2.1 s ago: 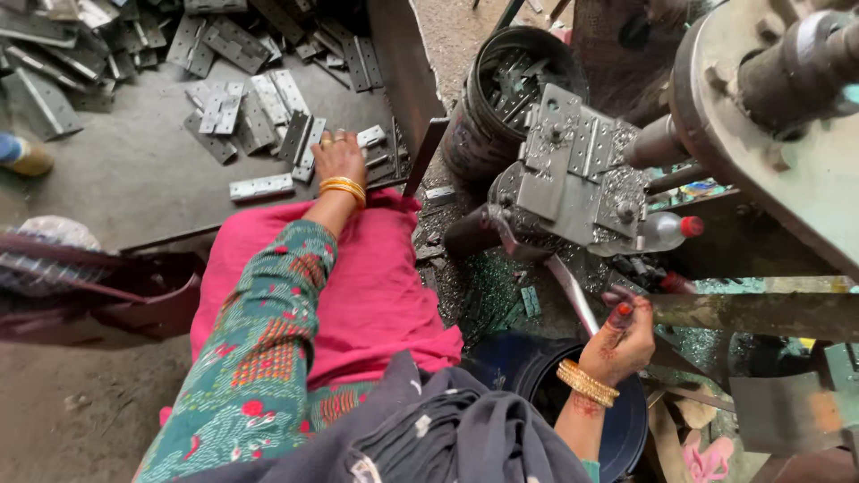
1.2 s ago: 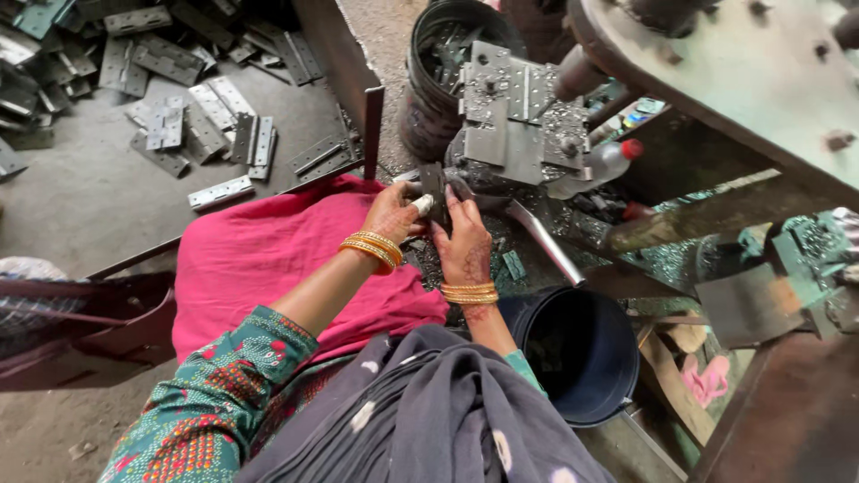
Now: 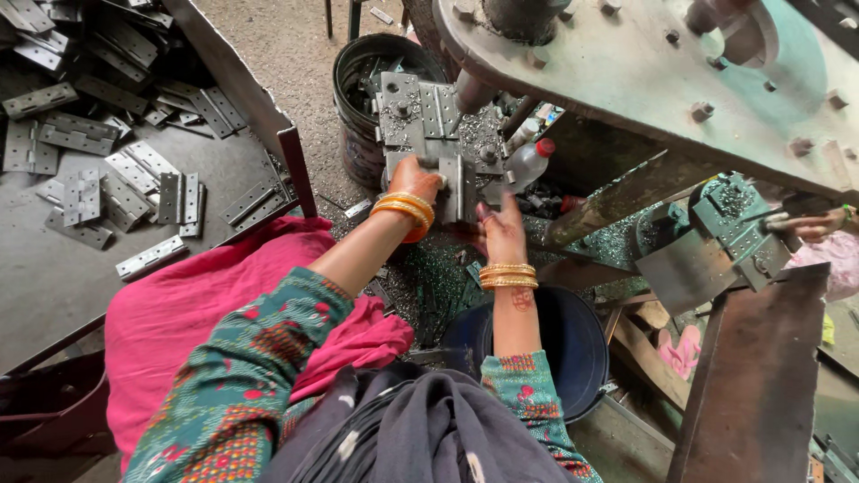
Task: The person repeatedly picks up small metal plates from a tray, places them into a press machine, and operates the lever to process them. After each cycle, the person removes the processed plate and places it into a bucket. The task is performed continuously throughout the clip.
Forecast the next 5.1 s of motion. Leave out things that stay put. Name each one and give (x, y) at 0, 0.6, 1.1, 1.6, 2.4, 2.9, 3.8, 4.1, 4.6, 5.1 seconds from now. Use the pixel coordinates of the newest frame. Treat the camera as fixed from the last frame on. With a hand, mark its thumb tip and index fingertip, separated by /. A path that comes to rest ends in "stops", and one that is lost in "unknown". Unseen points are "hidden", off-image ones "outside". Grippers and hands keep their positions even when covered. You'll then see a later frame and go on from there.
metal press lever: hidden (466, 237) (454, 258) (452, 256) (461, 245) (472, 247) (463, 233) (453, 261) (454, 263) (465, 249)
steel hinge plate: (440, 110) (440, 110) (443, 99) (432, 92) hidden hidden hidden hidden hidden hidden
steel hinge plate: (458, 188) (447, 169) (440, 143) (433, 137) (447, 102) (464, 137) (442, 147) (447, 140) (438, 134) (444, 111)
left hand: (435, 175)/(430, 159) (450, 199)/(442, 187) (446, 172)/(439, 174) (435, 160)/(432, 145) (440, 140)/(442, 126) (472, 159)/(468, 156) (442, 167)/(438, 165) (439, 165)/(435, 168) (413, 143)/(408, 146) (425, 144)/(421, 132)
right hand: (479, 206)/(497, 180) (476, 252)/(486, 246) (452, 274)/(465, 280) (457, 273)/(469, 282) (460, 260)/(476, 261) (503, 225)/(507, 225) (480, 237)/(495, 239) (451, 273)/(465, 284) (454, 277)/(470, 288) (468, 277)/(481, 287)

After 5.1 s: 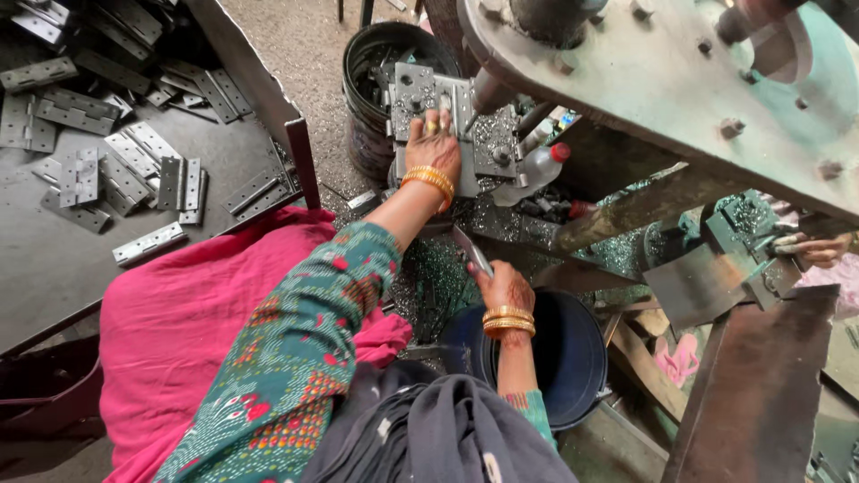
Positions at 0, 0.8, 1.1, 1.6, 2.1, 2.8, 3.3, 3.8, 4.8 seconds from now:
steel hinge plate: (170, 184) (170, 184) (170, 184) (170, 184) (164, 175) (407, 128) (450, 189) (501, 230) (461, 137)
left hand: (432, 140)/(428, 127) (272, 201)/(247, 180) (279, 203)/(251, 166) (280, 195)/(256, 177) (215, 178)/(187, 162) (430, 158)/(430, 147) (446, 182)/(446, 178) (467, 209)/(468, 195) (455, 161)/(447, 160)
right hand: (470, 277)/(483, 287) (504, 232)/(516, 238) (502, 231)/(513, 240) (505, 233)/(515, 240) (512, 233)/(523, 243) (498, 227)/(507, 231) (498, 223)/(504, 223) (488, 232)/(477, 223) (477, 258)/(490, 260)

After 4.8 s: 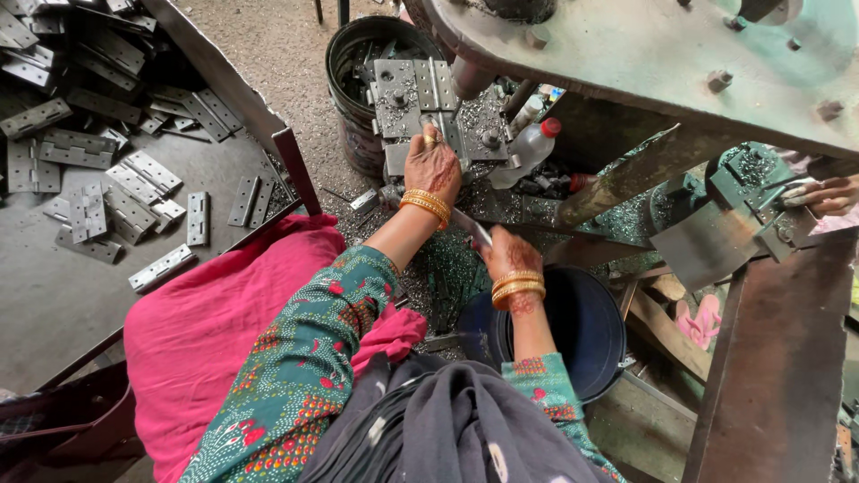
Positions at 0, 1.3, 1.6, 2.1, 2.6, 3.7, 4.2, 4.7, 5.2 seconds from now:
metal press lever: (470, 228) (465, 242) (472, 232) (478, 233) (476, 235) (470, 243) (463, 263) (463, 257) (481, 232)
steel hinge plate: (440, 134) (438, 93) (432, 93) (464, 122) (447, 149) (439, 108) (429, 106) (436, 99) (447, 109)
left hand: (442, 158)/(434, 158) (432, 130)/(432, 116) (428, 148)/(428, 132) (476, 147)/(469, 146) (450, 174)/(438, 166) (436, 140)/(429, 132) (435, 134)/(431, 112) (433, 127)/(424, 113) (230, 222)/(216, 218)
right hand: (475, 252)/(490, 253) (470, 264)/(483, 269) (475, 255)/(493, 251) (478, 250)/(497, 246) (482, 251)/(500, 248) (473, 272)/(490, 275) (471, 278)/(487, 281) (464, 273)/(482, 274) (506, 222)/(522, 224)

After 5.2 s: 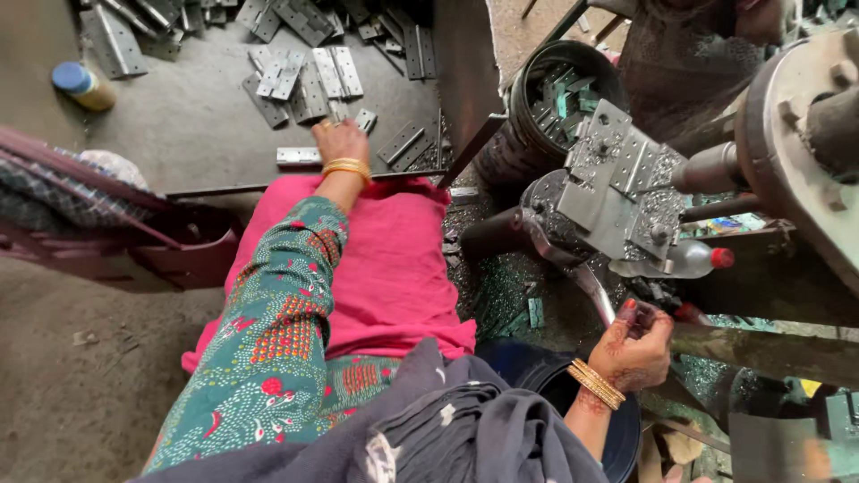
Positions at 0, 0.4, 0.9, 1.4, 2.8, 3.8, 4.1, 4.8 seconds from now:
metal press lever: (593, 291) (587, 286) (588, 283) (610, 317) (585, 283) (561, 293) (550, 301) (600, 306)
steel hinge plate: (636, 166) (636, 166) (636, 166) (636, 166) (636, 166) (642, 133) hidden hidden
steel hinge plate: (362, 123) (360, 126) (365, 119) (499, 221) (625, 214) (626, 179) (631, 169) (615, 240)
left hand: (365, 141)/(357, 130) (354, 129)/(352, 115) (366, 130)/(364, 117) (482, 220)/(492, 198) (589, 230)/(584, 215) (596, 193)/(592, 182) (591, 198)/(589, 186) (572, 237)/(580, 228)
right hand: (626, 299)/(637, 309) (617, 292)/(624, 303) (615, 297)/(623, 306) (482, 252)/(509, 223) (581, 303)/(593, 302) (545, 316)/(552, 328) (541, 312)/(549, 323) (631, 299)/(645, 296)

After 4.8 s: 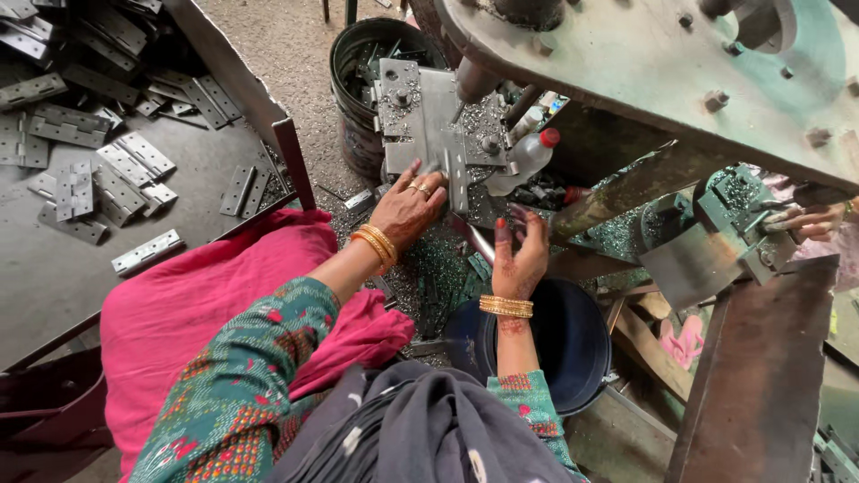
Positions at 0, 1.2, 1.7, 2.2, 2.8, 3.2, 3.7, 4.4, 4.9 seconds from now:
metal press lever: (479, 243) (456, 254) (466, 250) (462, 247) (452, 241) (452, 241) (452, 241) (457, 266) (462, 260)
steel hinge plate: (454, 181) (443, 138) (443, 114) (440, 100) (431, 105) (431, 105) (431, 105) (431, 105) (444, 78)
steel hinge plate: (246, 190) (246, 190) (246, 190) (246, 190) (249, 198) (247, 185) (349, 192) (442, 142) (446, 128)
left hand: (434, 196)/(439, 185) (444, 165)/(438, 158) (439, 144)/(432, 143) (445, 135)/(440, 122) (252, 202)/(236, 196) (242, 193)/(232, 184) (332, 200)/(332, 174) (443, 169)/(433, 161) (442, 159)/(439, 155)
right hand: (497, 223)/(510, 214) (463, 271)/(475, 280) (468, 273)/(475, 277) (468, 271)/(480, 279) (488, 242)/(497, 246) (490, 232)/(499, 239) (479, 228)/(491, 232) (456, 279)/(472, 281) (462, 279)/(475, 280)

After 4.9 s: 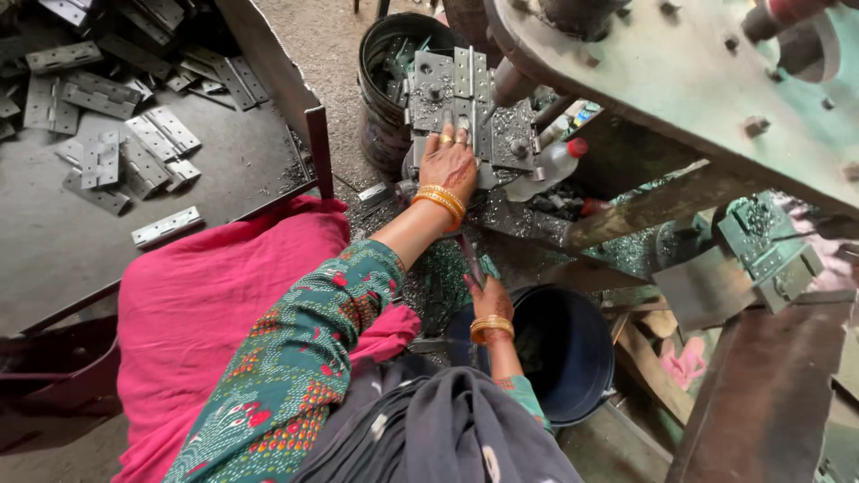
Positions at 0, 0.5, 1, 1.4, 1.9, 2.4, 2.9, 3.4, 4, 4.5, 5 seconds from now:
metal press lever: (471, 258) (469, 251) (472, 247) (468, 243) (466, 237) (488, 243) (462, 254) (471, 251) (461, 262) (480, 242) (480, 242)
steel hinge plate: (467, 125) (456, 113) (462, 98) (452, 133) (442, 128) (475, 158) (450, 132) (451, 109) (456, 99) (448, 113) (448, 113)
steel hinge plate: (162, 134) (162, 134) (162, 134) (162, 134) (162, 134) (162, 134) (162, 134) (162, 134) (162, 134) (162, 134) (179, 144)
left hand: (459, 155)/(457, 151) (446, 149)/(445, 139) (455, 133)/(453, 125) (457, 176)/(456, 155) (463, 143)/(454, 134) (475, 173)/(469, 147) (454, 158)/(449, 140) (451, 144)/(444, 135) (462, 137)/(455, 116) (188, 167)/(163, 161) (202, 156)/(195, 147)
right hand: (469, 277)/(481, 279) (466, 266)/(482, 277) (469, 270)/(487, 279) (491, 258)/(512, 246) (481, 216)/(492, 213) (500, 236)/(519, 234) (467, 271)/(482, 274) (466, 278)/(483, 286) (453, 278)/(473, 286) (506, 236)/(518, 240) (508, 232)/(518, 239)

